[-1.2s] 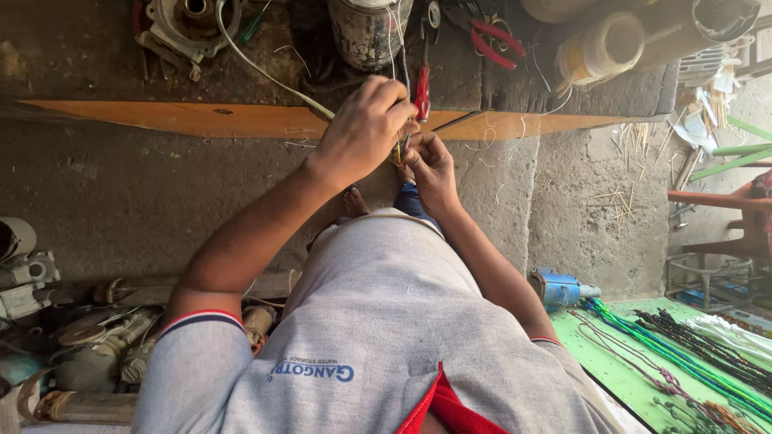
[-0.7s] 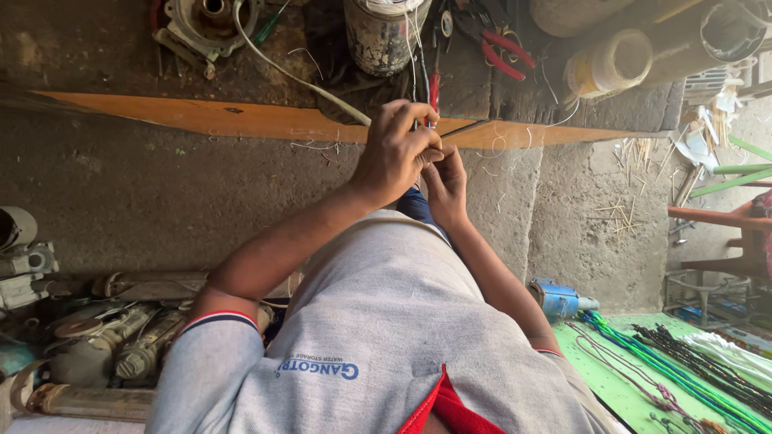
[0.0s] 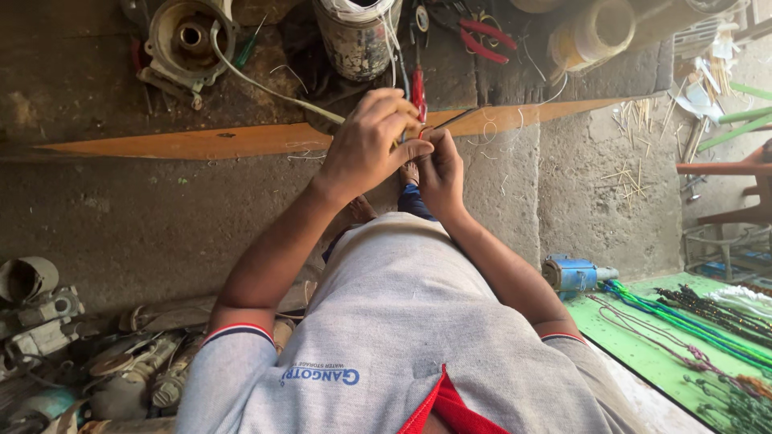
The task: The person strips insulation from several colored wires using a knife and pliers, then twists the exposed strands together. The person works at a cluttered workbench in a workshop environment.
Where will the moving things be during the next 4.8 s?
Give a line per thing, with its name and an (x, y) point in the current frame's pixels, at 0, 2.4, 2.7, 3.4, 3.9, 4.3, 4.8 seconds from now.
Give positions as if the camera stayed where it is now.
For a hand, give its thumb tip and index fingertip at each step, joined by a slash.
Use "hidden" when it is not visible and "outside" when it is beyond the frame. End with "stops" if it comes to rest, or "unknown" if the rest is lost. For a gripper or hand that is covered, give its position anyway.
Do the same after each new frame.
grey cable with colored wire ends: (302, 104) (347, 126) (346, 121) (344, 120) (341, 120) (341, 120) (313, 89)
thin white winding wire: (391, 42) hidden (436, 61) (409, 109) (410, 99) (411, 88) (368, 51)
right hand: (419, 146)/(418, 147) (416, 155)/(410, 157) (417, 152)/(414, 148) (419, 150)/(425, 142) (425, 152)/(424, 142) (435, 136)/(435, 132) (430, 131)/(433, 132)

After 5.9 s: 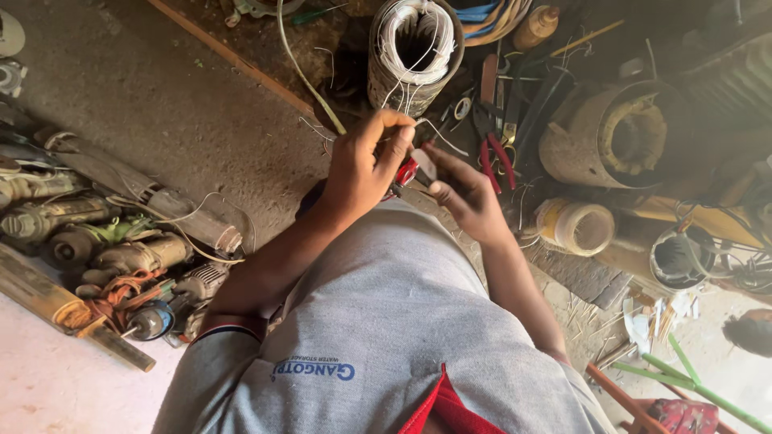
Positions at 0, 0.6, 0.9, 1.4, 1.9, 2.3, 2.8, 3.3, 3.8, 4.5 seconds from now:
thin white winding wire: (392, 94) (404, 98) (402, 108) (392, 101) (402, 103) (400, 104) (407, 106) (388, 92) (395, 94) (395, 102)
small knife: (423, 166) (435, 148) (478, 165) (519, 129) (436, 140) (439, 157) (478, 169) (456, 167) (435, 166) (535, 144)
left hand: (409, 130)/(407, 122) (428, 165)/(423, 160) (440, 180)/(421, 186) (403, 154)/(386, 163) (420, 169)/(402, 167) (430, 189)/(417, 180) (441, 203)/(423, 195) (401, 159)/(394, 169) (399, 155)/(377, 160) (415, 166)/(399, 163)
right hand: (430, 186)/(432, 146) (443, 172)/(433, 149) (487, 188)/(479, 162) (517, 161)/(501, 164) (421, 173)/(427, 120) (455, 173)/(423, 151) (486, 191)/(464, 157) (588, 192)/(588, 184) (447, 194)/(429, 152) (544, 176)/(544, 150)

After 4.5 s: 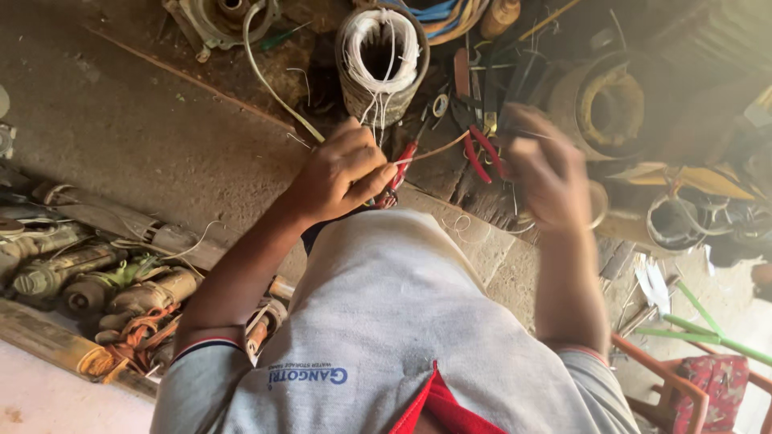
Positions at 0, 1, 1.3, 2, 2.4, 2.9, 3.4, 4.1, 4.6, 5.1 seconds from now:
grey cable with colored wire ends: (277, 99) (283, 104) (264, 107) (250, 96) (253, 102) (255, 107) (252, 106) (258, 107) (261, 108) (265, 106)
thin white winding wire: (369, 111) (312, 121) (324, 112) (321, 109) (366, 120) (369, 119) (346, 123) (350, 124) (356, 123) (359, 122)
left hand: (397, 172)/(381, 170) (351, 183)/(354, 176) (324, 161)/(331, 133) (349, 172)/(352, 167) (368, 185)/(361, 177) (368, 193)/(364, 185) (365, 177)/(364, 165) (369, 184)/(367, 173) (375, 183)/(374, 173) (374, 182)/(376, 168)
right hand: (528, 161)/(526, 135) (386, 196)/(356, 182) (382, 165)/(367, 147) (373, 147)/(375, 134) (391, 185)/(383, 185) (404, 187)/(404, 182) (380, 197)/(382, 192) (392, 167)/(393, 162) (390, 178)/(383, 177) (377, 196)/(371, 191)

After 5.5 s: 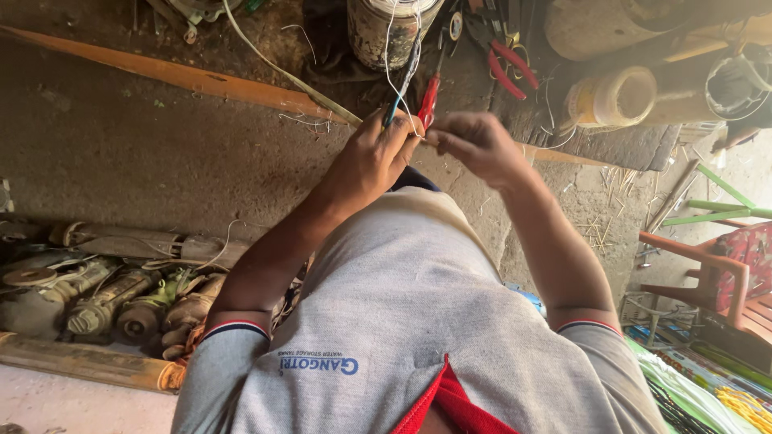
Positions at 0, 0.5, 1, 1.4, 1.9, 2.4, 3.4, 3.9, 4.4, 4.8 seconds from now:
right hand: (427, 140)/(420, 139) (436, 151)/(442, 152) (434, 146)/(431, 153) (429, 163)/(456, 134) (437, 131)/(429, 139) (429, 151)/(437, 135) (434, 149)/(443, 134) (437, 153)/(443, 133) (441, 141)/(440, 137) (435, 149)/(437, 141)

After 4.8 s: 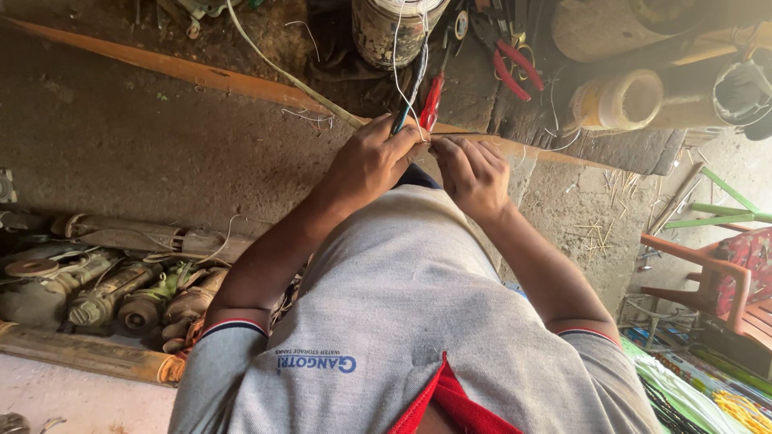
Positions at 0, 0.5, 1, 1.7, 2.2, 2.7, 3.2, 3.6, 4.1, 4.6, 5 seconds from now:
grey cable with colored wire ends: (299, 84) (293, 82) (300, 76) (288, 65) (307, 96) (307, 102) (304, 100) (307, 99) (301, 102) (306, 94) (308, 96)
thin white winding wire: (397, 82) (383, 81) (383, 80) (354, 74) (355, 85) (362, 77) (358, 75) (364, 75) (358, 77) (364, 72) (365, 75)
red-handled pliers: (508, 58) (508, 58) (508, 58) (509, 96) (425, 170) (413, 169) (409, 177) (413, 194) (402, 179) (411, 195) (424, 181)
left hand: (423, 151)/(424, 134) (420, 148)/(416, 135) (410, 157)/(402, 150) (398, 137)/(394, 135) (389, 136)/(386, 138) (388, 135)/(385, 133) (386, 134)/(383, 135) (386, 132)/(382, 139) (384, 129)/(378, 136) stops
right hand: (435, 152)/(437, 144) (431, 144)/(432, 148) (463, 100)/(471, 91) (509, 110)/(507, 107) (450, 183)/(461, 172) (454, 164)/(468, 150) (444, 184)/(443, 153) (451, 189)/(447, 186) (450, 162)/(458, 145) (443, 182)/(446, 192) (459, 178)/(469, 160)

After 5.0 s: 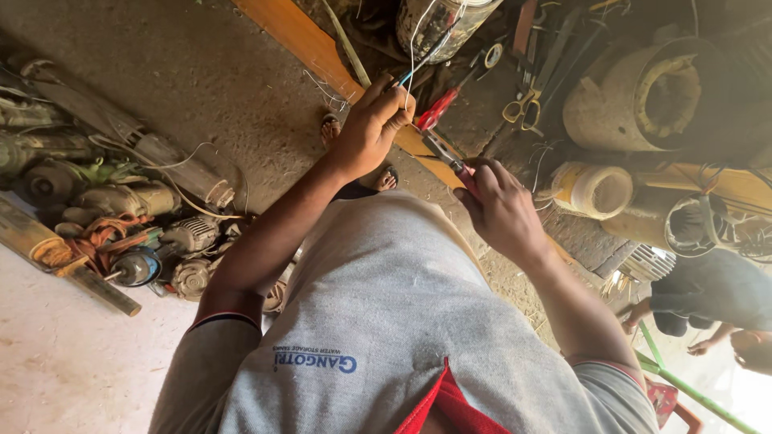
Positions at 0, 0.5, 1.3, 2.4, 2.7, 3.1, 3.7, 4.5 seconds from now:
grey cable with colored wire ends: (347, 46) (352, 41) (355, 25) (351, 42) (353, 41) (352, 34) (356, 35) (360, 36)
thin white winding wire: (411, 51) (421, 44) (403, 40) (409, 55) (407, 58) (395, 40) (394, 39) (402, 41)
red-handled pliers: (456, 165) (453, 172) (507, 97) (495, 119) stops
dark metal wire cutters: hidden hidden hidden (518, 14) (526, 16) (536, 94) (443, 138) (434, 126)
left hand: (413, 111)/(402, 117) (410, 115)/(410, 116) (407, 115)/(405, 108) (415, 137)/(412, 126) (418, 134)/(417, 125) (421, 114)/(421, 101) (421, 108)/(419, 99) (423, 107)/(417, 103)
right hand: (457, 188)/(471, 175) (454, 175)/(442, 195) (485, 112)/(509, 103) (491, 28)/(512, 35) (506, 21)/(511, 26) (536, 83)/(538, 67) (433, 148)/(429, 151) (425, 135)/(414, 135)

